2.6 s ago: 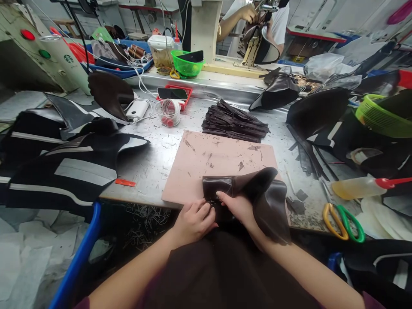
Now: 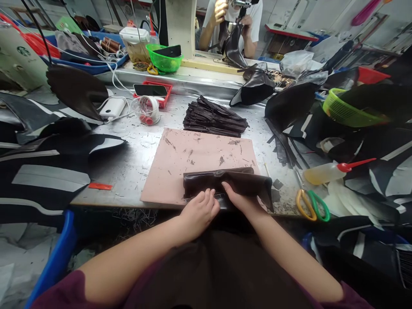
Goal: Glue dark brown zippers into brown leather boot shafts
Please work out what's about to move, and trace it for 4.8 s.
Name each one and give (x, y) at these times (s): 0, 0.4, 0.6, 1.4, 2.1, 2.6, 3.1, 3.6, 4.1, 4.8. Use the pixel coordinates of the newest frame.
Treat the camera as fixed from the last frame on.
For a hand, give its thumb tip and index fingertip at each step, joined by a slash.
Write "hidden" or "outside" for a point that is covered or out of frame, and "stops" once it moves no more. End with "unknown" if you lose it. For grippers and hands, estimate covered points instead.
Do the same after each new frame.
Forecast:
brown leather boot shaft: (227, 186) (230, 182) (228, 180) (222, 178) (221, 176) (221, 175) (226, 179) (227, 173) stops
thin pen-like tool with yellow band: (266, 170) hidden hidden hidden hidden hidden (274, 160) (240, 184) (226, 191) (227, 192)
left hand: (213, 213)/(214, 200) (217, 212)/(223, 195) (220, 216)/(223, 196) (234, 215)/(237, 192) (239, 217)/(241, 192) (237, 215)/(239, 193) (220, 211)/(222, 200) (212, 213)/(211, 203) stops
right hand: (223, 182)/(230, 177) (233, 184)/(241, 178) (240, 179)/(242, 172) (245, 174)/(242, 166) (249, 173)/(244, 159) (249, 176)/(247, 161) (270, 164)/(273, 162) (224, 184)/(222, 190) (217, 190)/(218, 195) (218, 192)/(218, 198)

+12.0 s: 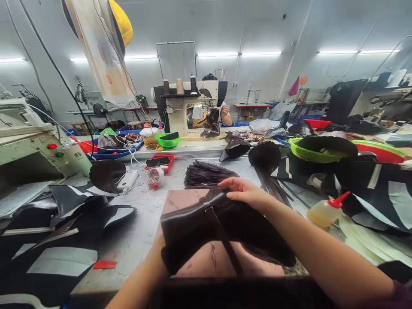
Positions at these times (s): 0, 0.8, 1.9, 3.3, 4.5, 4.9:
brown leather boot shaft: (222, 227) (219, 149) stops
dark brown zipper: hidden hidden hidden (246, 253) (237, 255) (240, 255)
right hand: (226, 196)/(219, 184) (215, 185)/(214, 183) (210, 183)/(209, 183) (248, 260)/(236, 255) (242, 273)/(231, 258) (240, 281)/(229, 259)

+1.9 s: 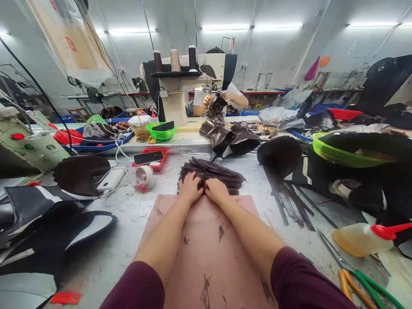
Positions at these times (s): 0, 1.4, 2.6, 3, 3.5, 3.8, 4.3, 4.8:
brown leather boot shaft: (42, 262) (42, 262) (42, 262) (42, 262) (33, 285) (87, 249) (102, 279) outside
dark brown zipper: hidden (249, 283) (237, 285) (241, 287) (241, 299) (236, 292) stops
left hand: (201, 190)/(201, 184) outside outside (108, 303)/(110, 292) outside outside unknown
right hand: (207, 188)/(207, 188) outside/(237, 306) outside outside outside outside outside unknown

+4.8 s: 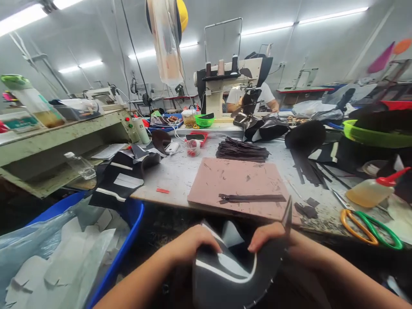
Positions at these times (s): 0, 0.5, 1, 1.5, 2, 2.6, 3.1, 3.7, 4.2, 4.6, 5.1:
brown leather boot shaft: (239, 266) (271, 245) (245, 227) (244, 208) (240, 211) (241, 212) (246, 211) (254, 210) (262, 213) (266, 207) (269, 209)
left hand: (216, 254)/(223, 247) (242, 252)/(258, 237) (234, 217)/(243, 217) (228, 200)/(232, 201) (224, 202)/(228, 204) (224, 204)/(227, 204) (236, 206)/(233, 196) (238, 209)/(242, 201) (252, 218)/(253, 202) (255, 214)/(253, 201) (258, 208)/(258, 203)
right hand: (267, 248)/(254, 249) (296, 234)/(286, 227) (247, 214)/(254, 225) (243, 193)/(248, 199) (244, 198)/(249, 203) (244, 196)/(251, 203) (244, 195)/(250, 201) (252, 194)/(260, 198) (259, 191)/(267, 194) (271, 185)/(272, 187) (273, 189)/(274, 192)

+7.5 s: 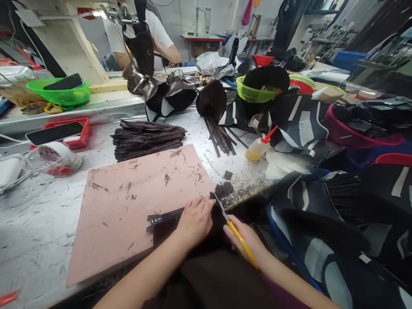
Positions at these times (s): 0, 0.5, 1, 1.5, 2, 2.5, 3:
brown leather boot shaft: (206, 236) (206, 234) (207, 231) (203, 230) (207, 238) (205, 248) (205, 262)
dark brown zipper: (180, 214) (181, 213) (180, 214) (175, 220) (174, 227) (169, 236) (167, 236)
scissors with yellow and green handles: (237, 233) (246, 229) (253, 166) (262, 174) stops
left hand: (207, 213)/(214, 202) (206, 212)/(214, 201) (205, 209)/(209, 193) (207, 212)/(207, 203) (209, 215)/(216, 209) (208, 223)/(213, 218) (204, 235)/(212, 230)
right hand: (222, 225)/(220, 225) (233, 215)/(230, 217) (247, 173)/(245, 169) (214, 194)/(209, 195) (215, 203)/(214, 206) (213, 213)/(209, 216) (213, 227)/(208, 231)

